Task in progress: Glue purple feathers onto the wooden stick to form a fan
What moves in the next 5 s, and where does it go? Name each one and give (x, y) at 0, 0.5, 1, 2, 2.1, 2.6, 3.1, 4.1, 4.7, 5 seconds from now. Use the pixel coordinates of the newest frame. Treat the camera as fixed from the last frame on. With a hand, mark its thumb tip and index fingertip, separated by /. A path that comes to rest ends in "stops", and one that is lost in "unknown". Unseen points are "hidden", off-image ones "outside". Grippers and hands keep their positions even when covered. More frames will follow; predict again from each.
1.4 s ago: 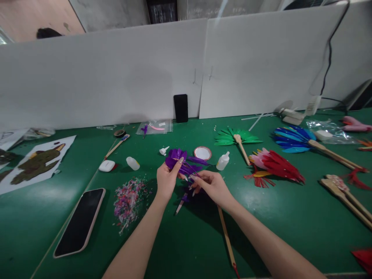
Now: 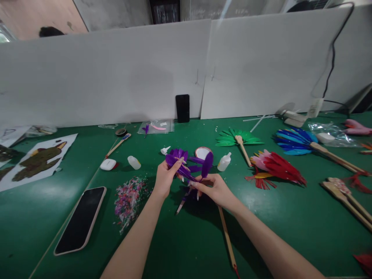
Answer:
purple feather: (206, 166) (214, 165) (205, 163) (208, 162) (209, 162) (213, 168) (218, 169) (222, 167) (221, 166) (218, 164)
left hand: (183, 161)/(183, 162) (190, 164)/(192, 167) (192, 166)/(191, 171) (190, 164)/(189, 171) (190, 163)/(189, 172) (191, 164)/(187, 175) (192, 166)/(191, 174) (193, 166)/(191, 174) (193, 165)/(189, 176) (194, 165)/(189, 176)
right hand: (192, 184)/(191, 186) (193, 180)/(194, 183) (193, 181)/(195, 184) (192, 181)/(193, 183) (192, 181)/(193, 182) (193, 182)/(195, 181) (194, 183)/(197, 186) (194, 178)/(198, 178) (194, 177)/(197, 177) (194, 179)/(197, 180)

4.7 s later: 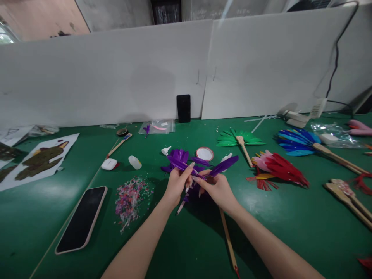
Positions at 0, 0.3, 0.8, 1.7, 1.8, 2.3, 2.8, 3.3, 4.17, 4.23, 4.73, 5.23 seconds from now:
purple feather: (222, 167) (219, 164) (216, 163) (221, 171) (221, 170) (220, 169) (218, 169) (204, 173) (192, 178) (192, 178) (192, 176) (193, 172)
purple feather: (180, 164) (180, 164) (179, 164) (180, 164) (180, 164) (180, 164) (162, 159) (163, 158) (160, 165) stops
left hand: (194, 165)/(190, 176) (195, 165)/(190, 177) (192, 165)/(187, 177) (191, 165)/(184, 179) (191, 164)/(185, 177) (189, 163)/(188, 172) (177, 157)/(174, 160) (173, 158)/(157, 146) (196, 171)/(193, 173) (195, 170)/(191, 173) (190, 163)/(183, 173) (181, 155)/(181, 160)
right hand: (195, 178)/(198, 177) (194, 179)/(198, 180) (194, 180)/(196, 179) (194, 184)/(199, 186) (194, 184)/(200, 185) (194, 182)/(195, 184) (194, 184)/(193, 181) (195, 180)/(198, 189) (192, 188)/(205, 203) (192, 188)/(205, 202) (193, 185)/(204, 199) (195, 186)/(206, 201)

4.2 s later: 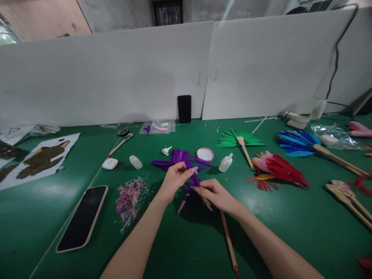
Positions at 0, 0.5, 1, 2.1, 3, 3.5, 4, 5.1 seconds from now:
purple feather: (193, 177) (193, 176) (194, 172) outside hidden hidden hidden hidden
left hand: (196, 170)/(192, 172) (190, 163)/(184, 173) (182, 155)/(181, 160) outside/(213, 257) unknown
right hand: (193, 187)/(206, 202) (194, 185)/(205, 199) (195, 186)/(207, 200) outside unknown

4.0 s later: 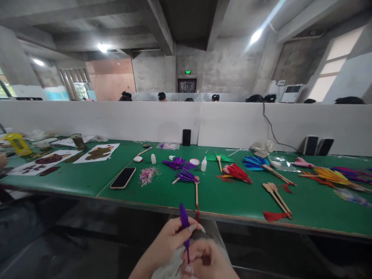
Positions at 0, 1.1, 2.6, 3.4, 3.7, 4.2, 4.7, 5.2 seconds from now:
purple feather: (185, 222) (185, 195) (197, 185) (189, 186) (184, 188) (180, 191) (173, 183) (186, 185)
left hand: (194, 226)/(198, 227) (195, 195)/(199, 196) (194, 190)/(196, 198) (196, 196)/(195, 201) (193, 197)/(192, 205) (190, 199)/(192, 206) (182, 187)/(182, 195) (194, 193)/(193, 202)
right hand: (186, 272)/(185, 261) (192, 219)/(191, 221) (197, 209)/(199, 225) (199, 210)/(201, 229) (202, 208)/(204, 228) (206, 208)/(204, 223) (206, 200)/(201, 207) (196, 206)/(195, 218)

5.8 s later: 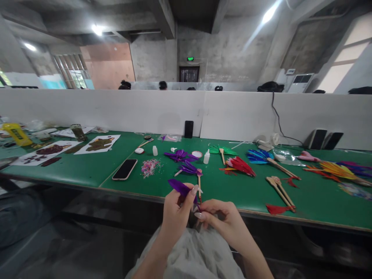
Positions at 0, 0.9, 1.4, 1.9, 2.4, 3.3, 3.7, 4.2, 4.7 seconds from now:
purple feather: (183, 190) (186, 190) (185, 189) (186, 189) (185, 188) (185, 188) (185, 189) (191, 187) (190, 184)
right hand: (198, 215)/(198, 215) (195, 208)/(203, 222) (194, 216)/(199, 219) (196, 203)/(202, 219) (195, 220)/(201, 219) (201, 202)/(195, 219) (202, 212)/(197, 222) (193, 220)/(189, 216) (192, 214)/(191, 221)

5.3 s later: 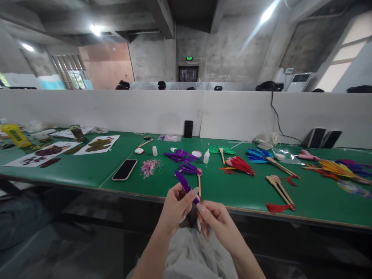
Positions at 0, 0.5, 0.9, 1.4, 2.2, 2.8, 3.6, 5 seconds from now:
purple feather: (185, 185) (187, 187) (185, 185) (186, 184) (187, 186) (193, 194) (186, 180) (137, 181)
left hand: (197, 188)/(192, 197) (200, 189)/(193, 197) (197, 185)/(191, 196) (199, 187)/(193, 196) (198, 190)/(189, 197) (197, 194)/(193, 200) (194, 187)/(187, 199) (141, 185)/(143, 188)
right hand: (198, 205)/(201, 226) (195, 211)/(197, 225) (194, 212)/(190, 223) (198, 201)/(198, 221) (198, 208)/(203, 221) (200, 205)/(206, 228) (204, 201)/(207, 219) (154, 167)/(155, 172)

